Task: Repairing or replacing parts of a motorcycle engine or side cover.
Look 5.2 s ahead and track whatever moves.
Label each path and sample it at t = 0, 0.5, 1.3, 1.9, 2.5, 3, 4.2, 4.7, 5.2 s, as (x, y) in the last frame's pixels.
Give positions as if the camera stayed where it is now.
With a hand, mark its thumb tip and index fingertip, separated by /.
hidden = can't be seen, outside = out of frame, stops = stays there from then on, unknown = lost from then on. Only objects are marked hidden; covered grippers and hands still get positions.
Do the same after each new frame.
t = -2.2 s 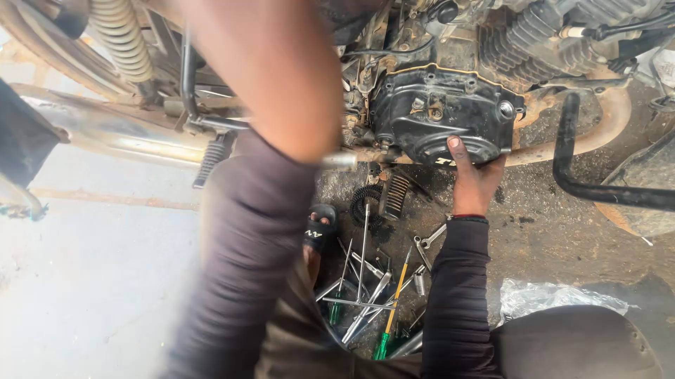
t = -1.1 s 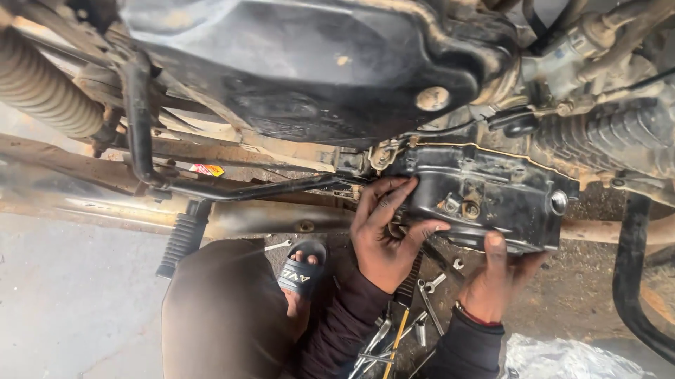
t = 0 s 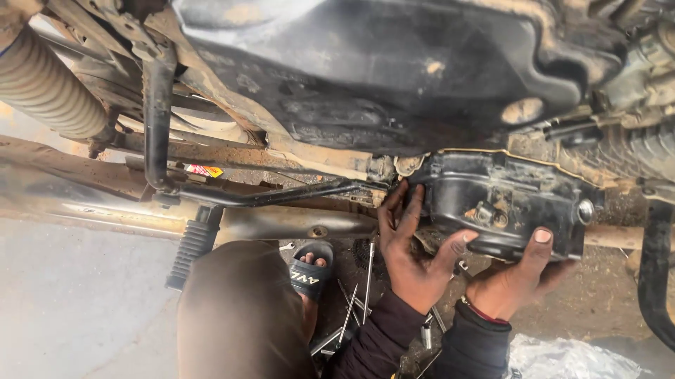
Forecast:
black engine clutch cover: (502, 206) (499, 218) (502, 190) (495, 208) (497, 202) (503, 212) (499, 212) (489, 218) (489, 222)
steel-handled hammer: outside outside outside outside outside outside (394, 351) (433, 376) outside
left hand: (472, 237)/(421, 186) (466, 231)/(423, 186) (463, 229)/(420, 186) (475, 241)/(395, 188) (471, 238)/(398, 185) (470, 248)/(436, 205) (434, 234)/(426, 212) (445, 245)/(421, 198) (449, 241)/(418, 196)
right hand: (544, 234)/(575, 219) (565, 224)/(582, 210) (580, 228)/(587, 237) (567, 222)/(567, 231) (451, 352)/(471, 364) (482, 354)/(479, 357) (463, 298)/(475, 270) (490, 356)/(515, 335) unknown

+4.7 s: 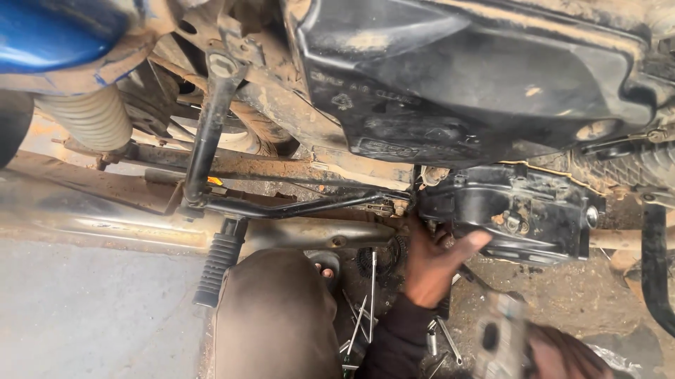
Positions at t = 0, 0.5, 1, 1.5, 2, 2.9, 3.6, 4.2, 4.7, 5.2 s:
black engine clutch cover: (508, 213) (509, 216) (518, 228) (510, 224) (498, 203) (515, 217) (520, 229) (540, 230) (555, 238) (571, 247)
steel-handled hammer: (522, 347) (498, 368) (487, 377) (471, 354) (471, 354) (471, 354) (456, 342) outside outside outside
left hand: (473, 239)/(437, 197) (479, 234)/(435, 195) (488, 244)/(447, 201) (479, 244)/(426, 198) (487, 236)/(429, 197) (490, 244)/(427, 200) (489, 250)/(446, 207) (506, 258)/(466, 218) (526, 267)/(480, 226) (548, 235)/(539, 221)

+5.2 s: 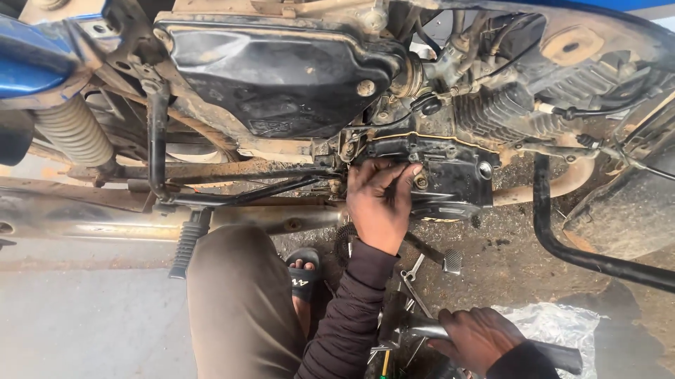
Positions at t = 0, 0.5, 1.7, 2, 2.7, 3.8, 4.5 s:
steel-handled hammer: (469, 339) (473, 333) (504, 293) (502, 277) (456, 255) (470, 287) (442, 338)
left hand: (415, 171)/(408, 163) (416, 184)/(403, 172) (430, 213)/(386, 162) (425, 201)/(395, 160) (406, 197)/(394, 123) (407, 196)/(395, 134) (400, 201)/(408, 126)
right hand: (434, 342)/(450, 334) (437, 330)/(455, 316) (463, 294)/(480, 268) (460, 277)/(475, 251) (420, 257)/(439, 236) (434, 283)/(453, 261) (428, 334)/(442, 326)

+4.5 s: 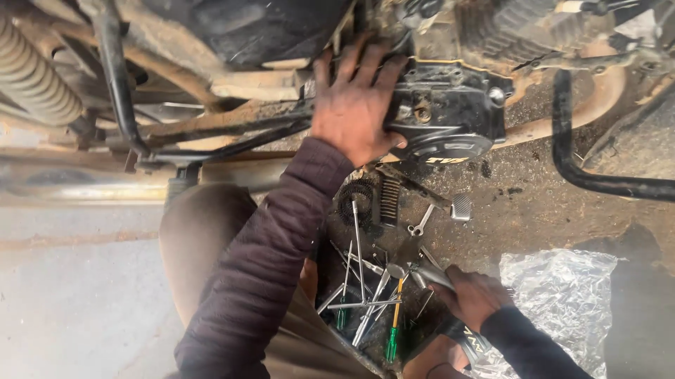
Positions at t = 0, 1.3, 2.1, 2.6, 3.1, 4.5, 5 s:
black engine clutch cover: (443, 112) (437, 110) (437, 108) (435, 109) (429, 111) (431, 117) (431, 122)
steel-handled hammer: (448, 286) (488, 203) (512, 200) (518, 210) (514, 246) (438, 272) (438, 272)
left hand: (396, 144)/(400, 53) (397, 141)/(408, 59) (397, 143)/(371, 82) (407, 140)/(356, 100) (421, 145)/(347, 135) (406, 141)/(389, 129) (407, 144)/(376, 128)
right hand: (435, 286)/(449, 278) (456, 218)/(475, 193) (487, 211)/(512, 192) (486, 220)/(513, 197) (503, 246)/(515, 256) (462, 150)/(477, 135) (459, 151)/(490, 137)

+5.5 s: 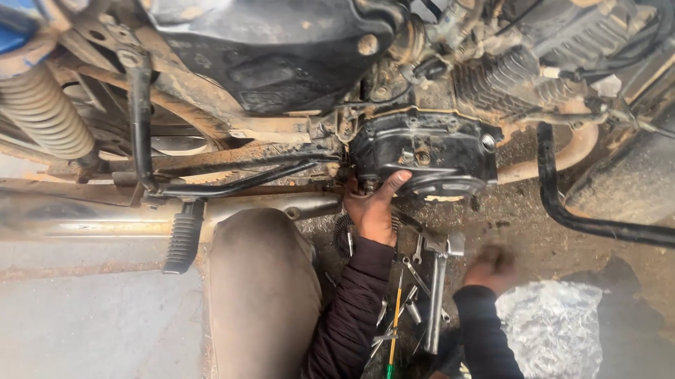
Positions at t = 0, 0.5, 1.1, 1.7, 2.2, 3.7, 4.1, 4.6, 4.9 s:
steel-handled hammer: (437, 292) (447, 291) (498, 275) (468, 239) (447, 245) (430, 228) (441, 245) (381, 217) (388, 212)
left hand: (404, 174)/(376, 159) (401, 175)/(376, 163) (399, 173)/(368, 158) (400, 173)/(368, 156) (400, 175)/(369, 157) (396, 177)/(376, 159) (388, 170)/(373, 160) (315, 183)/(358, 192) (313, 187)/(366, 172)
right hand: (486, 243)/(490, 249) (438, 295)/(448, 294) (483, 259)/(493, 258) (455, 250)/(468, 245) (437, 246)/(455, 238) (441, 234)/(456, 230) (458, 251)/(472, 246) (423, 234)/(449, 225) (439, 229)/(471, 226)

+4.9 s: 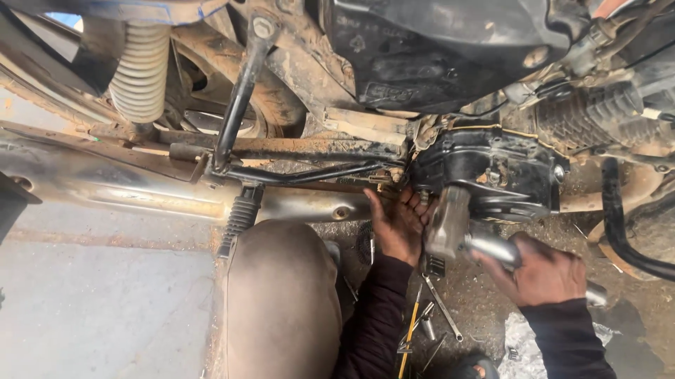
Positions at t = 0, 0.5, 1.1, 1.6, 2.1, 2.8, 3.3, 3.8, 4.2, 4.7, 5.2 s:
steel-handled hammer: (501, 251) (532, 309) (564, 278) (562, 270) (596, 341) (505, 311) (508, 359) stops
left hand: (363, 194)/(415, 185) (403, 198)/(417, 179) (387, 195)/(422, 180) (392, 197)/(422, 177) (462, 192)/(425, 171) (462, 188)/(429, 170) (456, 194)/(419, 170) (452, 191)/(408, 175) (464, 192)/(433, 179) (461, 195)/(437, 174) (410, 182)/(412, 180)
right hand: (484, 255)/(516, 257) (485, 297)/(519, 294) (504, 266)/(538, 255) (499, 262)/(527, 256) (520, 336)/(548, 326) (477, 307)/(484, 326) (559, 269)/(555, 263) (593, 219)/(567, 204) (587, 227)/(559, 204) (533, 199)/(541, 202) (535, 198)/(508, 195)

